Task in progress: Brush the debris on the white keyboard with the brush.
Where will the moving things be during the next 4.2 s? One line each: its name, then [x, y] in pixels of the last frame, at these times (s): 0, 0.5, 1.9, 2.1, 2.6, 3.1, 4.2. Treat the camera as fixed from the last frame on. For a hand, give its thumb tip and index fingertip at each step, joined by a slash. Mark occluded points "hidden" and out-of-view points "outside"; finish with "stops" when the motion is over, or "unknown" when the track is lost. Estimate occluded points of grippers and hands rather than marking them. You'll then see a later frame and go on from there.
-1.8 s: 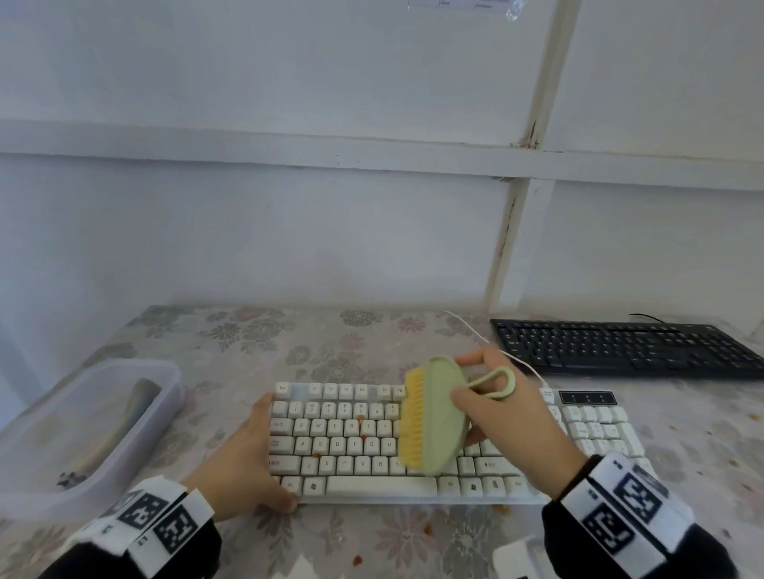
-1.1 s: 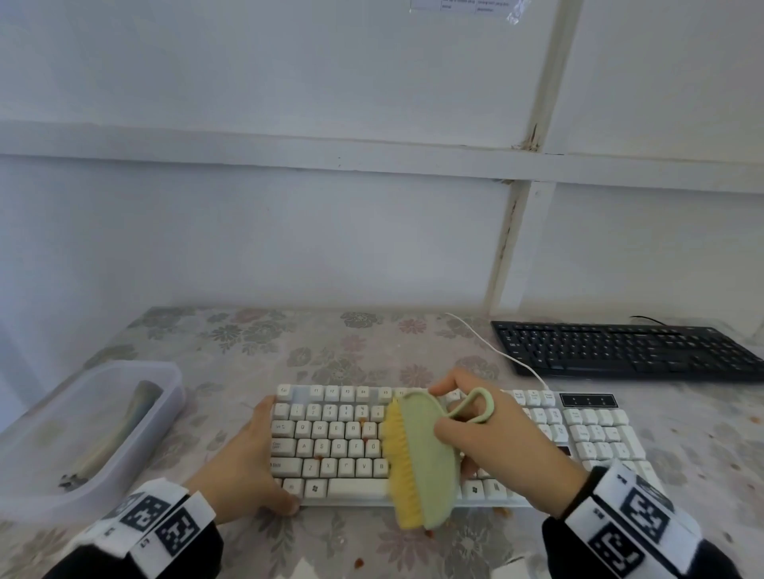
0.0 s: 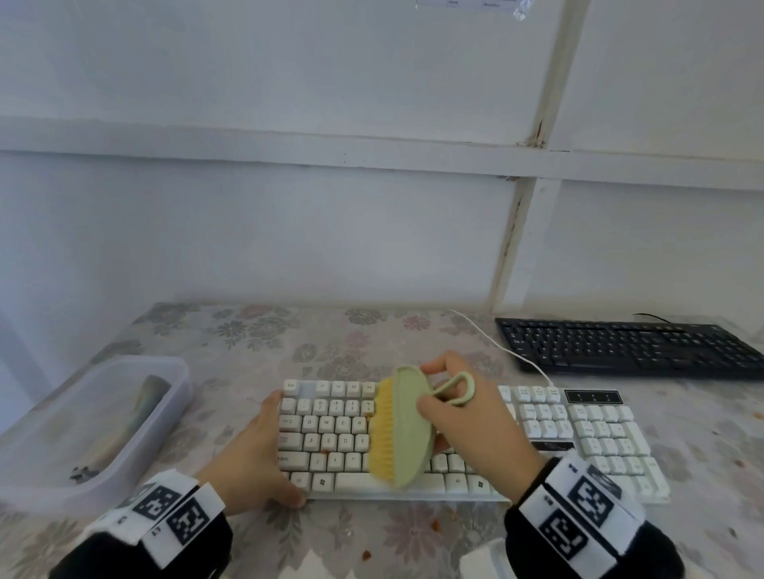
pale green brush with yellow bristles: [405, 425] [408, 405] [383, 457] [384, 437] [365, 462] [365, 413] [354, 382]
right hand: [418, 399]/[416, 385] [422, 381]/[419, 367] [394, 427]/[390, 407] [395, 398]/[393, 382] [373, 431]/[369, 412] [379, 386]/[379, 371] [369, 363]/[366, 342]

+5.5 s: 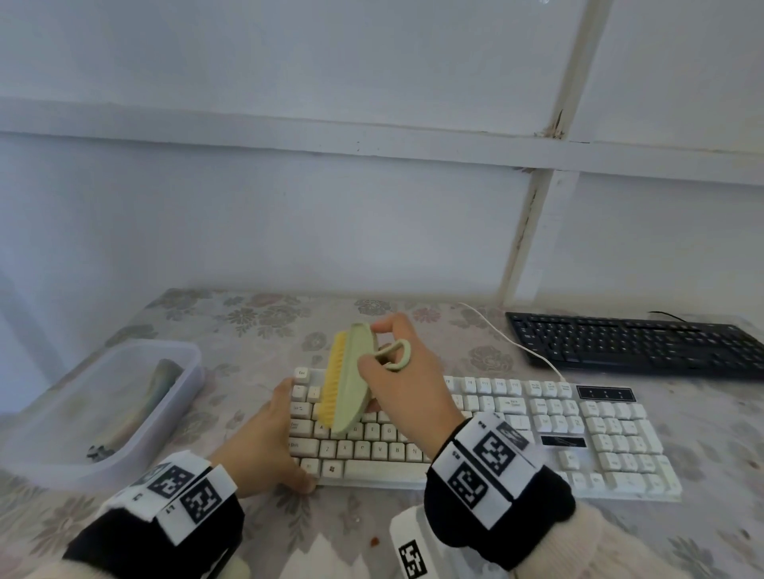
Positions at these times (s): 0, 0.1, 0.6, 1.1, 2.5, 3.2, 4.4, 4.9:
pale green brush with yellow bristles: [350, 377] [339, 405] [376, 361] [360, 366] [409, 376] [451, 378] [556, 381] [607, 375]
right hand: [363, 357]/[361, 338] [351, 378]/[349, 358] [384, 339]/[385, 319] [360, 352]/[383, 376] [418, 356]/[424, 369] [462, 360]/[471, 370] [571, 363]/[578, 369] [626, 355]/[634, 359]

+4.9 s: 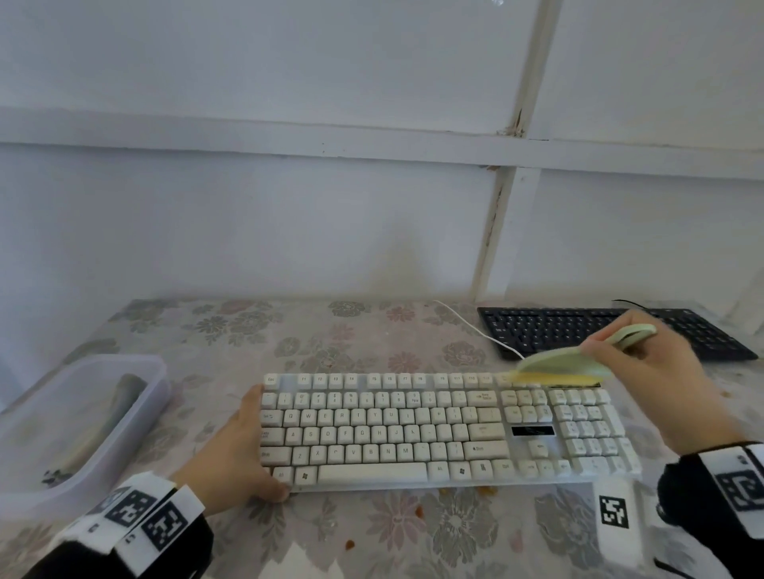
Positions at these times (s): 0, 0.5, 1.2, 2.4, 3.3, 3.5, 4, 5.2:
pale green brush with yellow bristles: [567, 364] [579, 367] [619, 362] [316, 396] [368, 391] [393, 395] [437, 378] [527, 386]
right hand: [584, 344]/[591, 347] [600, 350]/[614, 353] [633, 337]/[642, 344] [316, 372]/[321, 383] [384, 373]/[393, 384] [402, 373]/[412, 385] [453, 355]/[463, 365] [546, 367]/[554, 371]

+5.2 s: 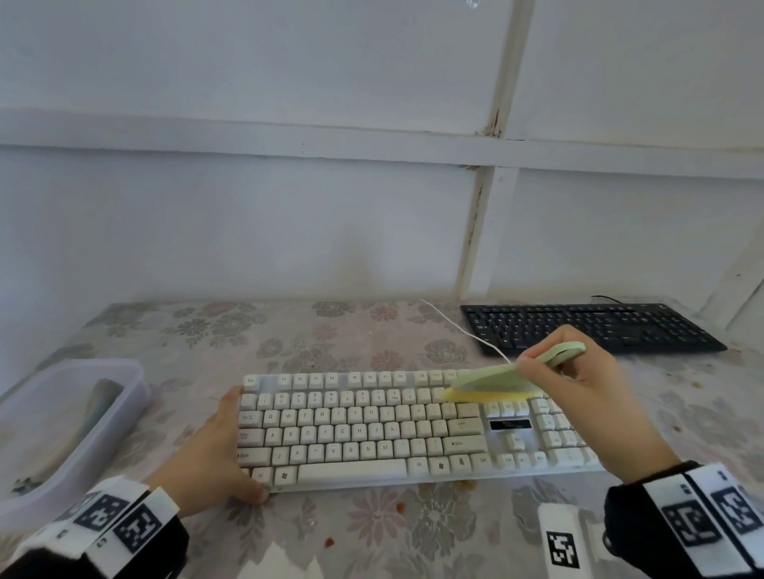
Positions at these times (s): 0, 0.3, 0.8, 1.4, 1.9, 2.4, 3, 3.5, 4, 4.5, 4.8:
pale green brush with yellow bristles: [501, 381] [526, 380] [527, 383] [591, 383] [605, 369] [254, 421] [263, 414] [310, 414] [347, 411] [342, 413] [388, 402]
left hand: [272, 495]/[260, 384] [271, 495]/[258, 384] [271, 495]/[255, 381] [270, 496]/[255, 382] [271, 492]/[256, 382] [274, 491]/[264, 405] [269, 492]/[265, 393] [270, 490]/[263, 388] stops
right hand: [519, 361]/[526, 366] [538, 362]/[545, 368] [545, 364]/[553, 370] [612, 365]/[620, 366] [621, 348]/[630, 356] [255, 399]/[264, 408] [269, 393]/[278, 407] [313, 395]/[316, 404] [354, 390]/[358, 402] [355, 394]/[363, 405] [403, 383]/[411, 391]

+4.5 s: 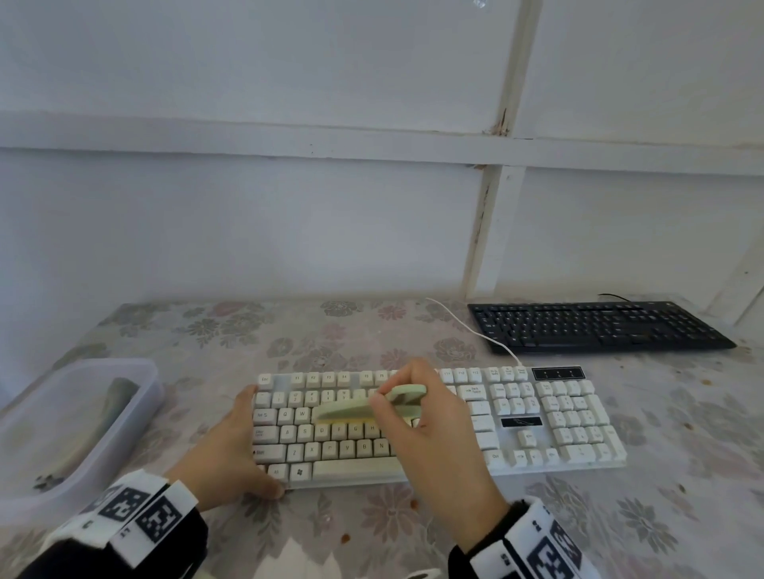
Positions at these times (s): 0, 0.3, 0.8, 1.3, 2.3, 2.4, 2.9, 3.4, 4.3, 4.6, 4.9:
pale green brush with yellow bristles: [359, 409] [404, 399] [448, 400] [459, 401] [536, 400] [553, 398] [583, 389] [584, 389] [490, 384] [289, 425] [313, 430]
right hand: [372, 391]/[380, 402] [418, 380]/[427, 388] [466, 379]/[477, 388] [474, 385]/[483, 391] [555, 382]/[564, 387] [568, 379]/[579, 385] [601, 370]/[610, 375] [604, 371]/[614, 374] [499, 368]/[509, 373] [290, 407]/[304, 415] [315, 407]/[317, 404]

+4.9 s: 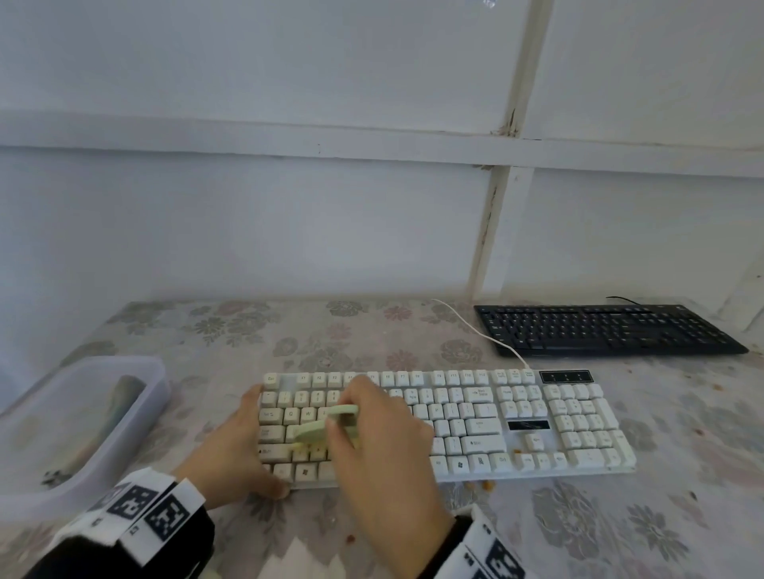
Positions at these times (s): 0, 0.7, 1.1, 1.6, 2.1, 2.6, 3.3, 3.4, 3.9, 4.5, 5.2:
pale green brush with yellow bristles: [320, 430] [299, 435] [336, 435] [391, 428] [424, 429] [453, 412] [504, 416] [504, 412] [540, 416] [597, 411] [604, 413]
right hand: [321, 407]/[324, 404] [302, 419]/[311, 425] [342, 420]/[354, 428] [401, 408]/[408, 415] [432, 413]/[441, 426] [466, 393]/[473, 401] [514, 398]/[523, 406] [518, 393]/[526, 402] [558, 395]/[566, 399] [611, 393]/[621, 396] [623, 395]/[634, 399]

